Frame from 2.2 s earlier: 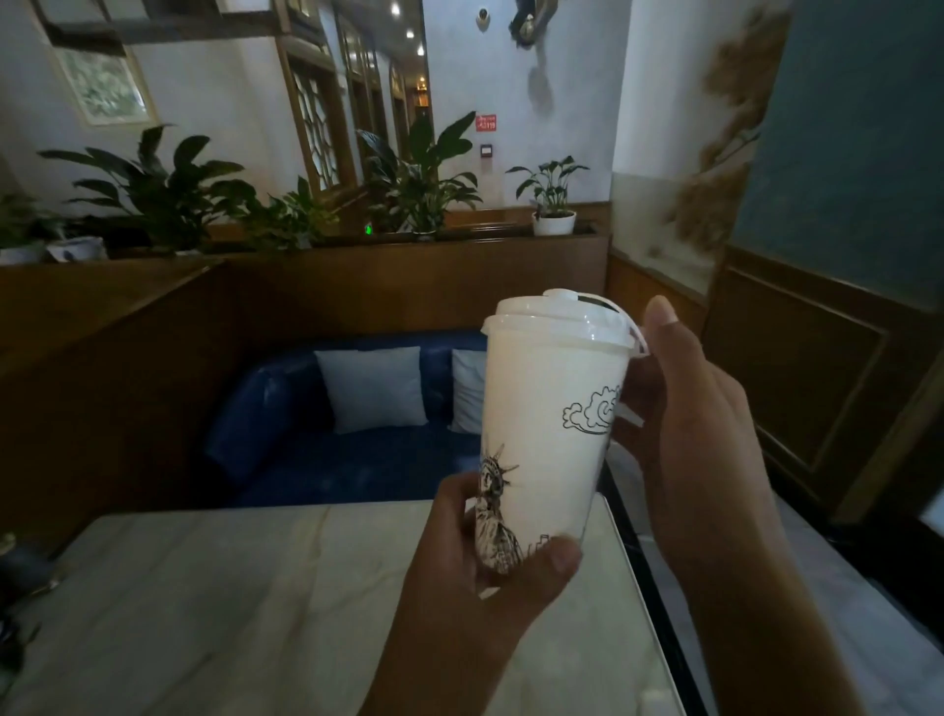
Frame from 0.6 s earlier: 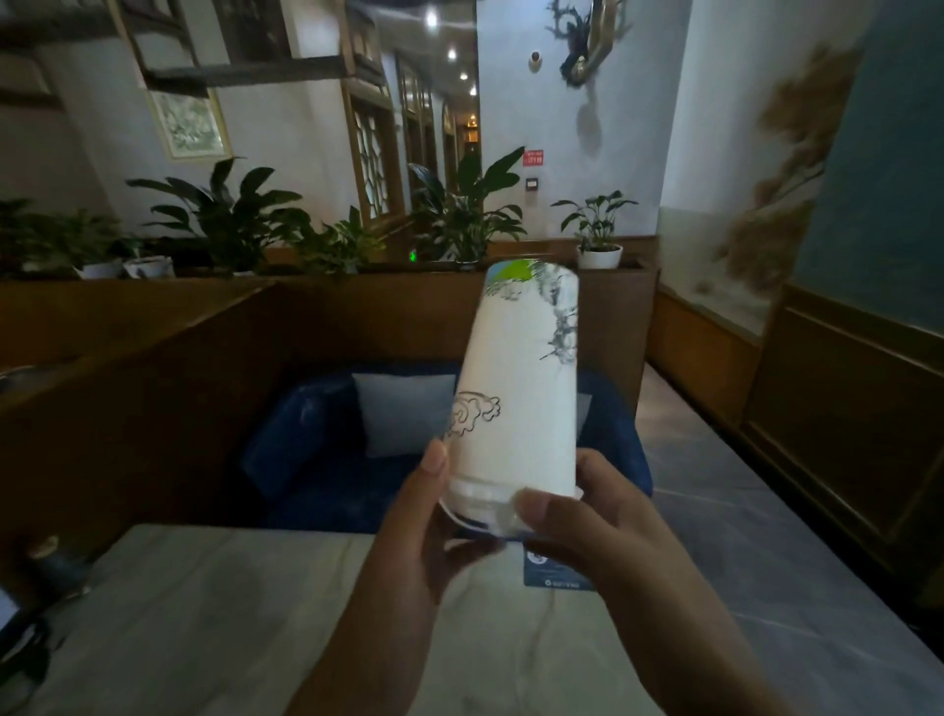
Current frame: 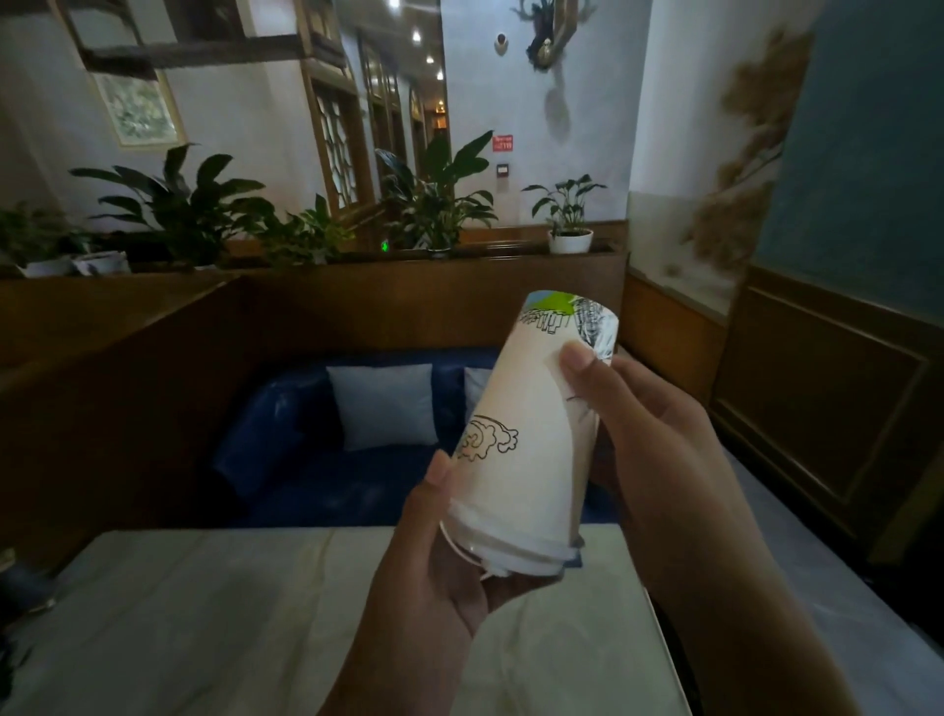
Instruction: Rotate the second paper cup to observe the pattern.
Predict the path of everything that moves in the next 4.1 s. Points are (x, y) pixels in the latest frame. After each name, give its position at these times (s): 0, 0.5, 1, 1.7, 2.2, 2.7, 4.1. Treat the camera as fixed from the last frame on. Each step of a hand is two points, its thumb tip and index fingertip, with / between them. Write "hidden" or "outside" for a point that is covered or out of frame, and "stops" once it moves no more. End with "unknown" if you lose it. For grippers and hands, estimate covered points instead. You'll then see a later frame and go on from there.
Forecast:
white lidded paper cup with Statue of Liberty print: (534, 435) (545, 436) (550, 442) (546, 447) (545, 447) (561, 445) (568, 441)
right hand: (582, 376)/(545, 354) (601, 376)/(553, 364) (610, 383)/(569, 355) (604, 386)/(560, 376) (600, 401)/(561, 386) (626, 383)/(579, 372) (642, 387)/(576, 385)

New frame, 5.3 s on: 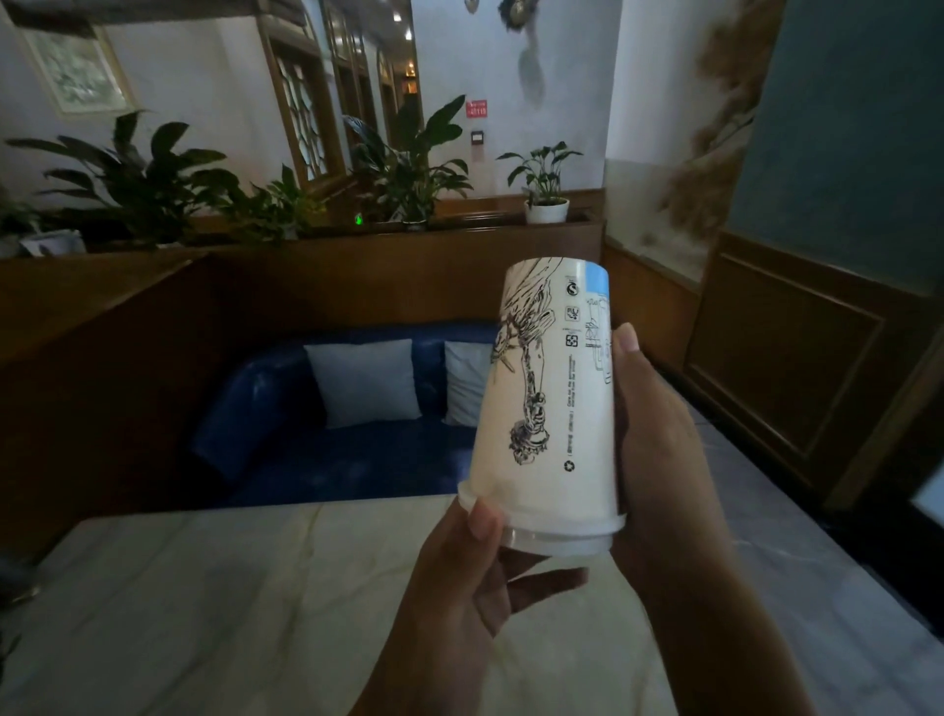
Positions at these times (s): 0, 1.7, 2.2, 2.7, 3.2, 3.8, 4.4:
white lidded paper cup with Statue of Liberty print: (549, 407) (549, 426) (540, 428) (539, 430) (513, 459) (452, 584) (467, 582)
left hand: (514, 543)/(537, 454) (499, 549)/(530, 465) (542, 564)/(513, 467) (566, 569)/(505, 450) (528, 572)/(418, 438) (454, 524)/(357, 417) (457, 542)/(470, 506)
right hand: (626, 340)/(550, 353) (623, 328)/(544, 351) (615, 333)/(546, 357) (573, 345)/(551, 336) (563, 365)/(576, 324) (471, 485)/(451, 445) (540, 472)/(500, 450)

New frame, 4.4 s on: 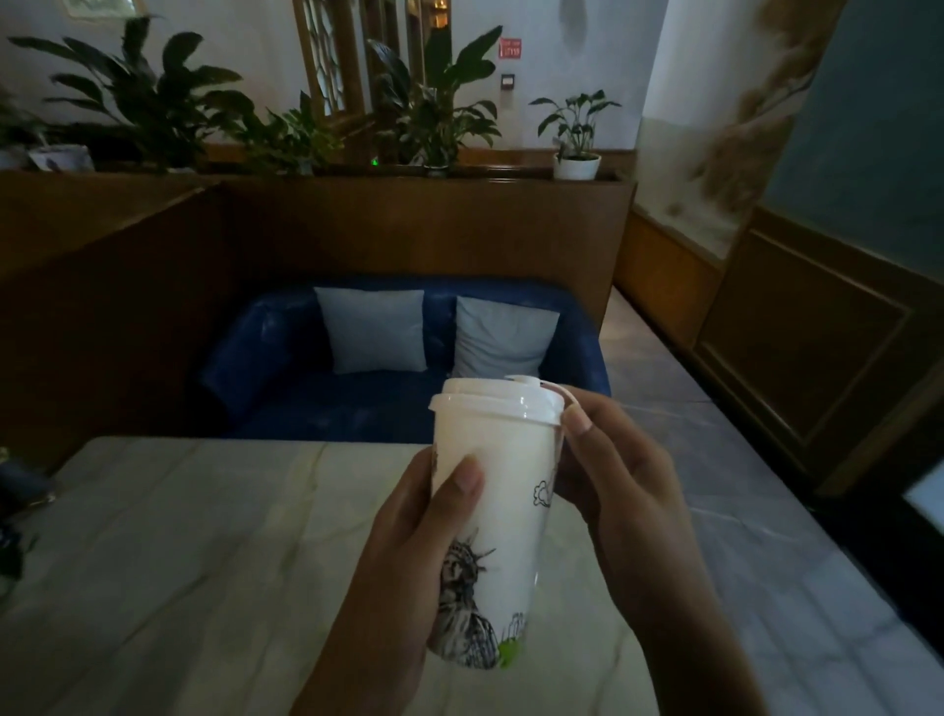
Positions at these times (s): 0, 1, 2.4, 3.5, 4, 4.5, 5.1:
white lidded paper cup with Statue of Liberty print: (491, 517) (488, 458) (463, 431) (514, 459) (520, 471) (598, 607) outside
left hand: (490, 473)/(495, 445) (557, 515)/(442, 386) (550, 508)/(464, 379) (603, 544)/(510, 436) (622, 566)/(495, 436) (628, 677)/(576, 559) outside
right hand: (576, 415)/(532, 391) (592, 385)/(551, 380) (583, 429)/(549, 395) (599, 451)/(585, 401) (596, 431)/(566, 424) (617, 594)/(604, 615) outside

